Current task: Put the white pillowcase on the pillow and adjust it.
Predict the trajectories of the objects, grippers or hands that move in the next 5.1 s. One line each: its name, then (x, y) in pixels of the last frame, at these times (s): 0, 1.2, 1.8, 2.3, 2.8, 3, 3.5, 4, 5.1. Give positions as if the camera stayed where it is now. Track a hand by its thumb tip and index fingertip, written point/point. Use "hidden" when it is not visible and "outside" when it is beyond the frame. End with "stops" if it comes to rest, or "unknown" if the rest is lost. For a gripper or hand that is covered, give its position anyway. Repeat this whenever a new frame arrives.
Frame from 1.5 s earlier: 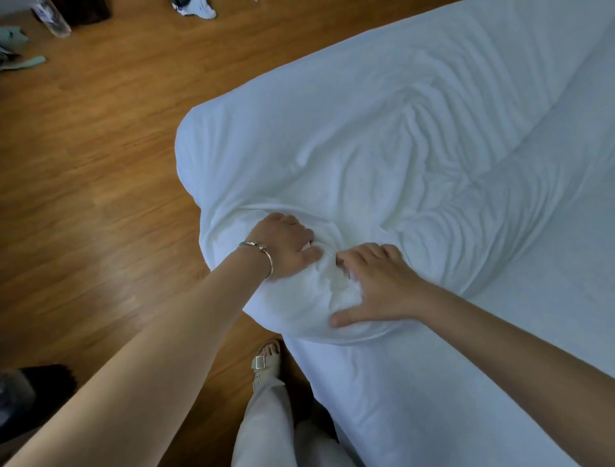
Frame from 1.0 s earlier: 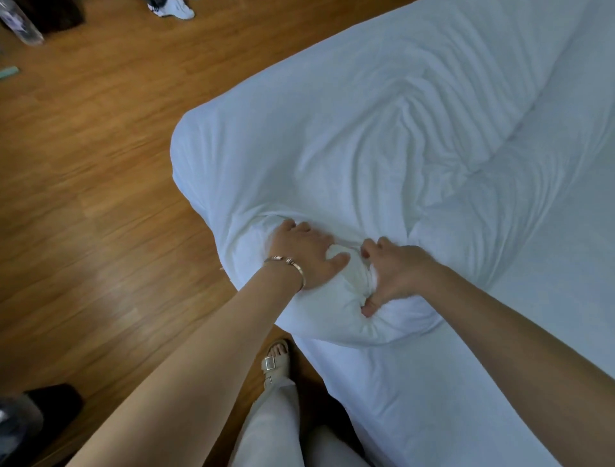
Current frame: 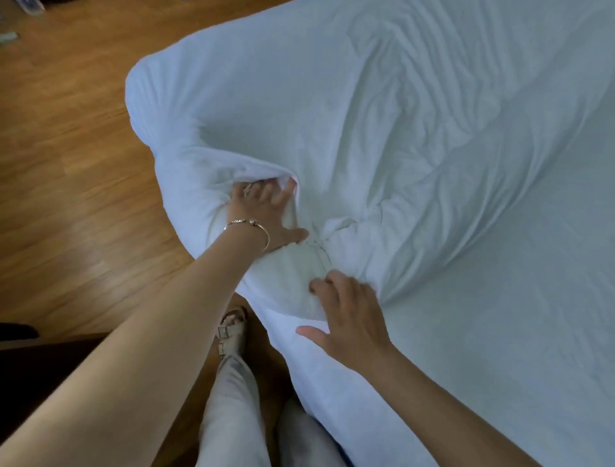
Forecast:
white sheet: (356, 125) (351, 124) (378, 174) (397, 177) (377, 186) (377, 208) (411, 221) (400, 205) (399, 206)
left hand: (308, 231)/(292, 178) (301, 224)/(311, 208) (317, 267)/(317, 236) (330, 289)/(309, 289) (315, 300)/(294, 314) (315, 356)/(304, 382) (356, 311)/(344, 290) (302, 258)/(293, 253) (352, 302)/(336, 284)
right hand: (299, 326)/(318, 286) (309, 299)/(309, 244) (376, 391)/(372, 376) (330, 361)/(337, 294) (343, 379)/(357, 354) (394, 389)/(374, 392) (373, 395)/(371, 329) (364, 390)/(361, 334) (341, 407)/(346, 342)

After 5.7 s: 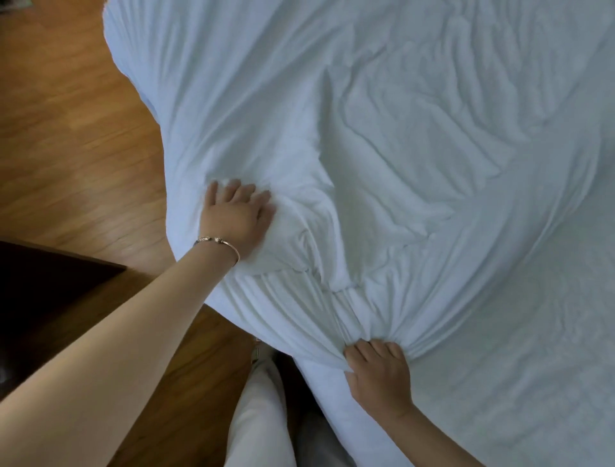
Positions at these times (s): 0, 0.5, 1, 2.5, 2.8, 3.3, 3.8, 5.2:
white sheet: (356, 135) (361, 148) (336, 139) (409, 248) (414, 257) (390, 219) (384, 237) (494, 326)
left hand: (275, 204)/(271, 191) (299, 238)/(294, 211) (292, 196)/(279, 202) (358, 308)/(348, 260) (362, 343)/(379, 288) (355, 316)/(350, 285) (334, 287)/(312, 275) (400, 406)/(384, 358)
right hand: (356, 362)/(351, 357) (294, 330)/(313, 282) (271, 303)/(292, 276) outside outside/(426, 450) (313, 410)/(340, 353) outside outside

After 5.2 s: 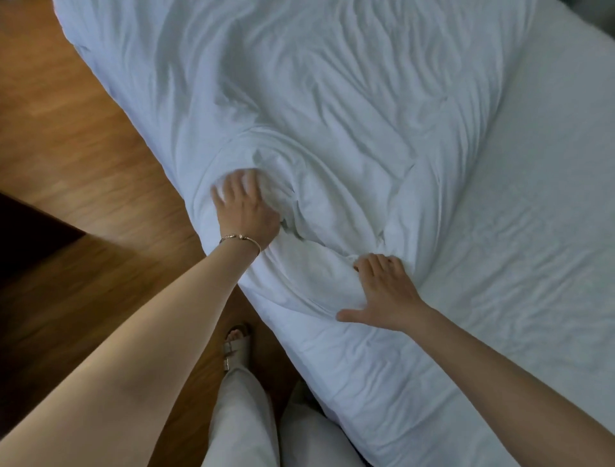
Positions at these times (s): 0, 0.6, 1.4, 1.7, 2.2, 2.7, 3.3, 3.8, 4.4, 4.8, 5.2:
white sheet: (307, 125) (296, 149) (311, 168) (337, 197) (340, 199) (326, 193) (345, 226) (359, 264) (377, 264) (373, 269) (380, 263)
left hand: (269, 213)/(254, 178) (277, 183)/(277, 183) (324, 293)/(341, 266) (337, 286)/(331, 250) (358, 327)/(360, 304) (353, 352)/(329, 323) outside/(394, 458) outside/(386, 405) (464, 440)/(461, 407) (414, 417)/(407, 380) (409, 390)/(411, 378)
right hand: (336, 318)/(353, 270) (331, 355)/(326, 341) (355, 349)/(353, 303) (402, 394)/(422, 394) (382, 408)/(401, 355) (344, 403)/(353, 343) outside/(419, 446) outside/(436, 423) outside/(496, 454) outside/(423, 438) outside/(431, 392)

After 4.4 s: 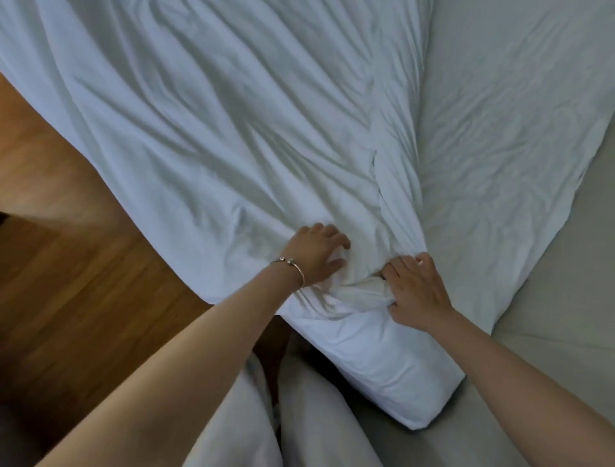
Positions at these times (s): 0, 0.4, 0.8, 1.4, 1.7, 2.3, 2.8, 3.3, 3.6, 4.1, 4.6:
white sheet: (240, 125) (237, 132) (237, 120) (236, 114) (240, 124) (245, 138) (239, 119) (266, 113) (266, 89) (217, 17) outside
left hand: (350, 268)/(350, 245) (304, 260)/(306, 240) (304, 244)/(308, 236) (284, 266)/(293, 240) (255, 259)/(281, 221) (296, 295)/(308, 277) (301, 315)/(317, 309) (352, 254)/(379, 230) (308, 226)/(341, 198) (232, 168)/(256, 151) (77, 62)/(95, 60)
right hand: (396, 305)/(389, 278) (318, 329)/(323, 282) (307, 320)/(314, 234) (342, 318)/(322, 302) (384, 337)/(371, 335) (314, 352)/(306, 323) (317, 362)/(317, 347) (365, 293)/(387, 255) (356, 285)/(404, 271) (269, 204)/(305, 226) (166, 113)/(202, 130)

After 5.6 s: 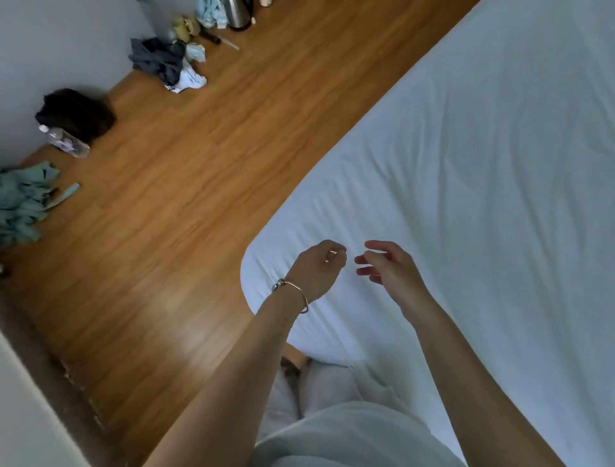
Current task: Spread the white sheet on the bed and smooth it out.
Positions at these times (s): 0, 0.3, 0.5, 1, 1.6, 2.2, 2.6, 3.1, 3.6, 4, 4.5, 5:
white sheet: (480, 221) (480, 221) (480, 221) (480, 221) (480, 221) (480, 221) (480, 221) (480, 221) (480, 221) (480, 221) outside outside
left hand: (342, 252)/(347, 253) (312, 150)/(319, 152) (296, 94)/(303, 98) outside outside outside outside outside outside outside outside outside
right hand: (369, 254)/(364, 244) (329, 153)/(330, 148) (311, 99)/(319, 101) outside outside outside outside outside outside outside outside outside

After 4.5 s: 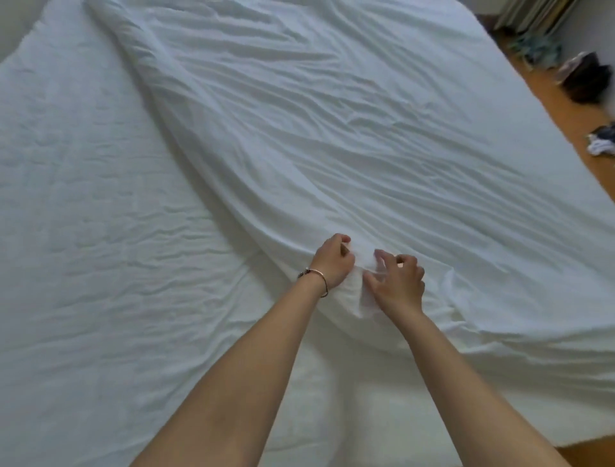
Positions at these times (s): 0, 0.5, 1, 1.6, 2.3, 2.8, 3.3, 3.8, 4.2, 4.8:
white sheet: (384, 164) (376, 179) (370, 199) (345, 211) (319, 222) (296, 238) (290, 252) (274, 258) (240, 233) (237, 232)
left hand: (350, 255)/(348, 242) (300, 321)/(307, 277) (281, 318)/(290, 273) (184, 343)/(204, 337) (145, 373)/(162, 367) (148, 376)/(161, 372) (97, 391)/(78, 393) outside/(17, 464) (16, 439)/(1, 417) (36, 438)/outside
right hand: (367, 273)/(376, 251) (303, 335)/(322, 290) (281, 326)/(313, 299) (197, 377)/(233, 335) (147, 399)/(167, 388) (138, 419)/(167, 406) outside/(142, 443) outside outside/(29, 431) (138, 429)/(135, 430)

